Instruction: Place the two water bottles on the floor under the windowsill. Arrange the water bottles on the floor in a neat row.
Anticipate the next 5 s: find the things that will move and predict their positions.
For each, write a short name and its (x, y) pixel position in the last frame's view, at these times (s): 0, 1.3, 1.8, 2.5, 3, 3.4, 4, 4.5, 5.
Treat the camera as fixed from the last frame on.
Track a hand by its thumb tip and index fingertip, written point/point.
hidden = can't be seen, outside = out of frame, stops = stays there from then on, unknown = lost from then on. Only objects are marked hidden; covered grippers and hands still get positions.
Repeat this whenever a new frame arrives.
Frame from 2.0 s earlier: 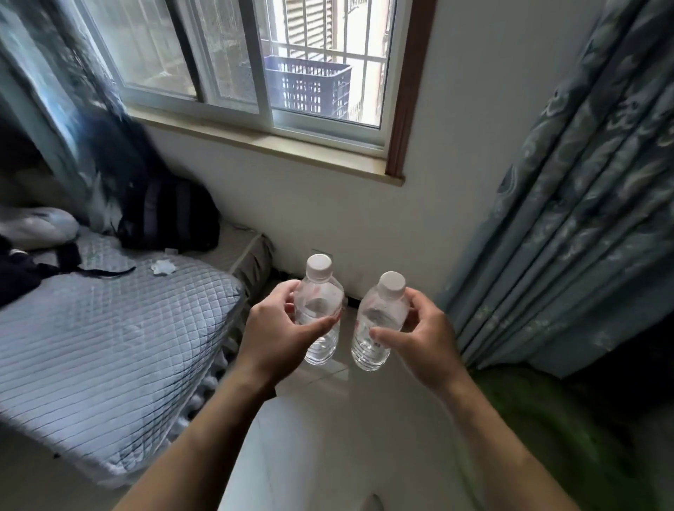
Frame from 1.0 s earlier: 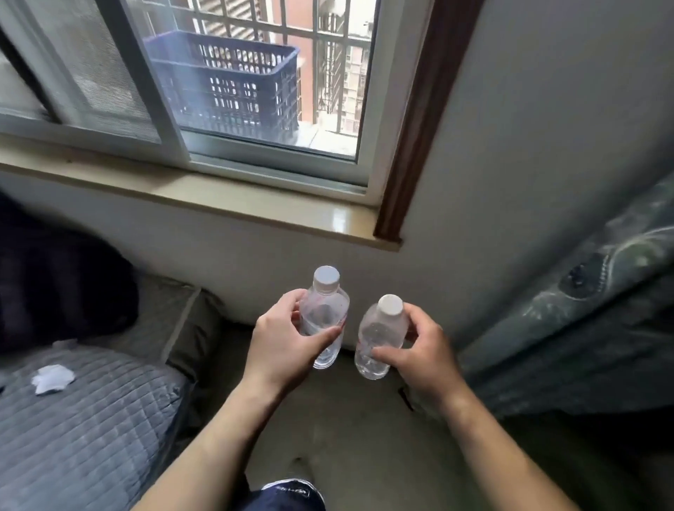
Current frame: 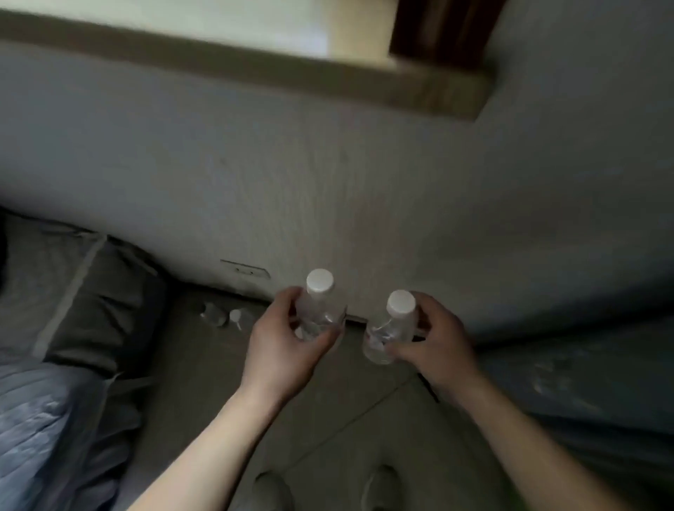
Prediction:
white-capped red-label water bottle: (319, 309) (332, 347) stops
white-capped red-label water bottle: (390, 328) (361, 348) (362, 349) stops
left hand: (345, 324)/(318, 294) (344, 359)/(331, 342) (344, 357)/(330, 341) (352, 351)/(341, 326) (316, 331)/(317, 304) (264, 335)/(261, 305) (192, 321)/(197, 294) (206, 310)/(197, 303) (214, 308)/(206, 303)
right hand: (380, 349)/(393, 305) (355, 362)/(360, 339) (356, 365)/(362, 339) (354, 357)/(359, 322) (330, 334)/(332, 304) (288, 337)/(288, 305) (224, 336)/(222, 306) (230, 323)/(225, 304) (239, 326)/(225, 318)

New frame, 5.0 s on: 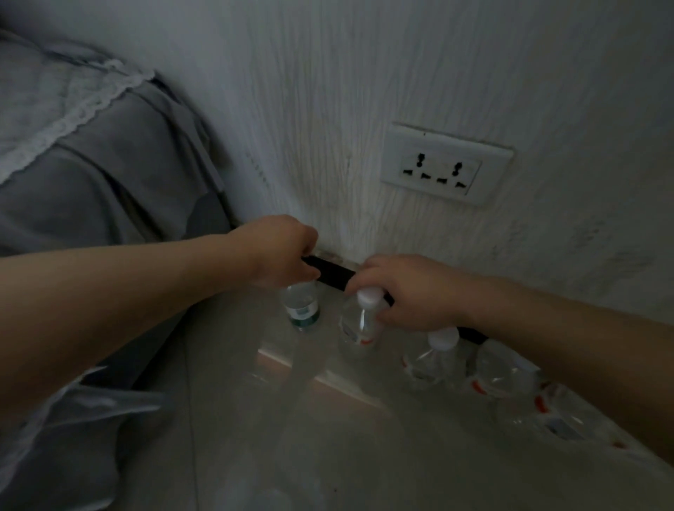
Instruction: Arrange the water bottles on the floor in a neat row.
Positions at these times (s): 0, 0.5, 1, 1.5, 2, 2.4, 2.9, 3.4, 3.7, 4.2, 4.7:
green-capped water bottle: (300, 301) (302, 296) (306, 295) (305, 292) (302, 288) (296, 270) (296, 267) stops
white-capped red-label water bottle: (361, 322) (360, 316) (354, 295) (354, 296) (345, 293) (330, 274) (329, 273) stops
left hand: (319, 270)/(303, 257) (305, 271)/(309, 264) (295, 269)/(310, 273) (299, 279)/(323, 251) (307, 266)/(306, 245) (303, 243)/(310, 220) (304, 240)/(312, 218) (302, 242)/(309, 217) stops
right hand: (372, 313)/(342, 291) (362, 301)/(345, 281) (353, 282)/(346, 263) (354, 286)/(346, 265) (350, 270)/(343, 261) (332, 248)/(333, 246) (333, 248)/(334, 242) (334, 251)/(333, 236) (332, 250)/(333, 236) (328, 247)/(327, 235) (328, 247)/(327, 232)

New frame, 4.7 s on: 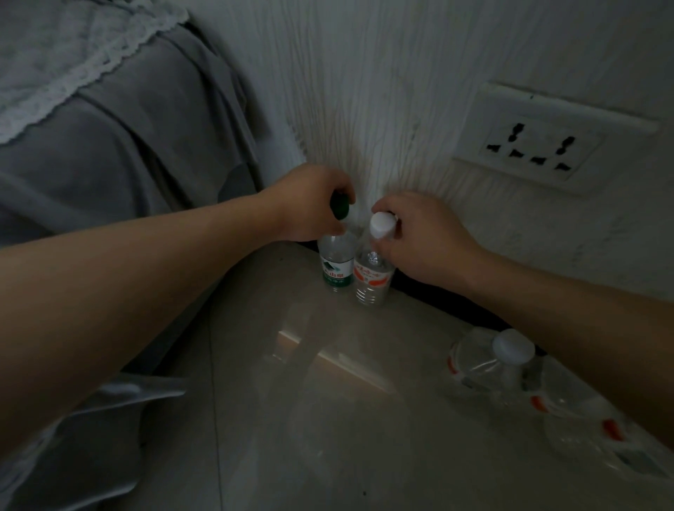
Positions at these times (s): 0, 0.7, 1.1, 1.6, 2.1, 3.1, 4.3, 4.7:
green-capped water bottle: (338, 254) (340, 255) (375, 265) stops
white-capped red-label water bottle: (374, 262) (379, 267) (414, 259) stops
white-capped red-label water bottle: (488, 361) (488, 361) (488, 361) (488, 361) (488, 361) (475, 361) (435, 325) (434, 320)
white-capped red-label water bottle: (563, 390) (563, 390) (563, 390) (563, 390) (563, 390) (563, 384) (492, 346) (492, 346)
left hand: (345, 228)/(351, 196) (343, 231)/(349, 190) (346, 227)/(353, 174) (422, 256)/(444, 183) (530, 364)/(571, 298) (501, 347)/(509, 333) (446, 308)/(469, 273) (456, 304)/(452, 275)
right hand: (375, 234)/(374, 216) (376, 243)/(377, 215) (384, 251)/(392, 202) (471, 287)/(476, 223) (581, 366)/(568, 301) (604, 390)/(582, 353) (509, 339)/(498, 312) (508, 343)/(497, 315)

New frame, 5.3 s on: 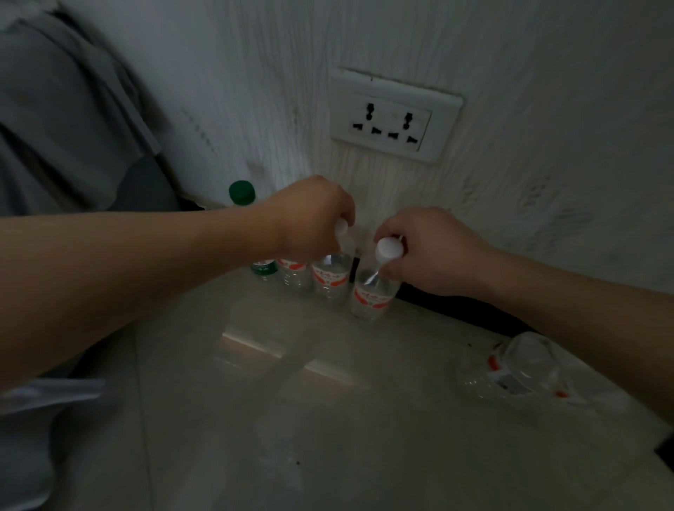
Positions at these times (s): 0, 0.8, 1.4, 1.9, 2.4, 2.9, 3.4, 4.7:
white-capped red-label water bottle: (376, 281) (367, 268) (365, 268) (365, 269) (366, 270) (378, 293) stops
white-capped red-label water bottle: (516, 369) (516, 369) (516, 369) (516, 369) (516, 369) (516, 369) (516, 369) (493, 343)
white-capped red-label water bottle: (582, 391) (582, 391) (582, 391) (582, 391) (582, 391) (582, 391) (582, 391) (559, 369)
left hand: (338, 235)/(350, 218) (331, 234)/(344, 219) (333, 230)/(343, 217) (335, 235)/(345, 215) (338, 228)/(349, 192) (361, 250)/(373, 183) (464, 295)/(487, 234) (548, 343)/(549, 324)
right hand: (382, 260)/(376, 245) (371, 238)/(367, 232) (369, 242)/(369, 238) (368, 249)/(366, 233) (369, 242)/(366, 215) (389, 264)/(392, 212) (515, 292)/(515, 243) (601, 365)/(582, 332)

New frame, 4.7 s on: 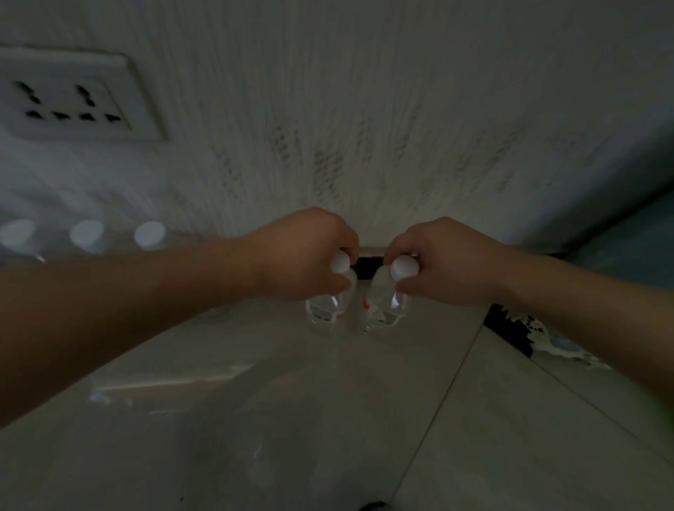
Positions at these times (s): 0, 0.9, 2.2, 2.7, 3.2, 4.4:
white-capped red-label water bottle: (330, 294) (246, 287) (244, 281) (239, 273) stops
white-capped red-label water bottle: (388, 294) (307, 279) (291, 274) (283, 269) stops
left hand: (348, 280)/(350, 262) (228, 268)/(254, 257) (234, 258)/(249, 233) (227, 247)/(243, 224) (232, 247)/(244, 226) (236, 257)/(247, 206)
right hand: (395, 281)/(380, 258) (285, 257)/(301, 242) (286, 254)/(278, 242) (269, 247)/(270, 247) (272, 239)/(267, 230) (269, 258)/(265, 215)

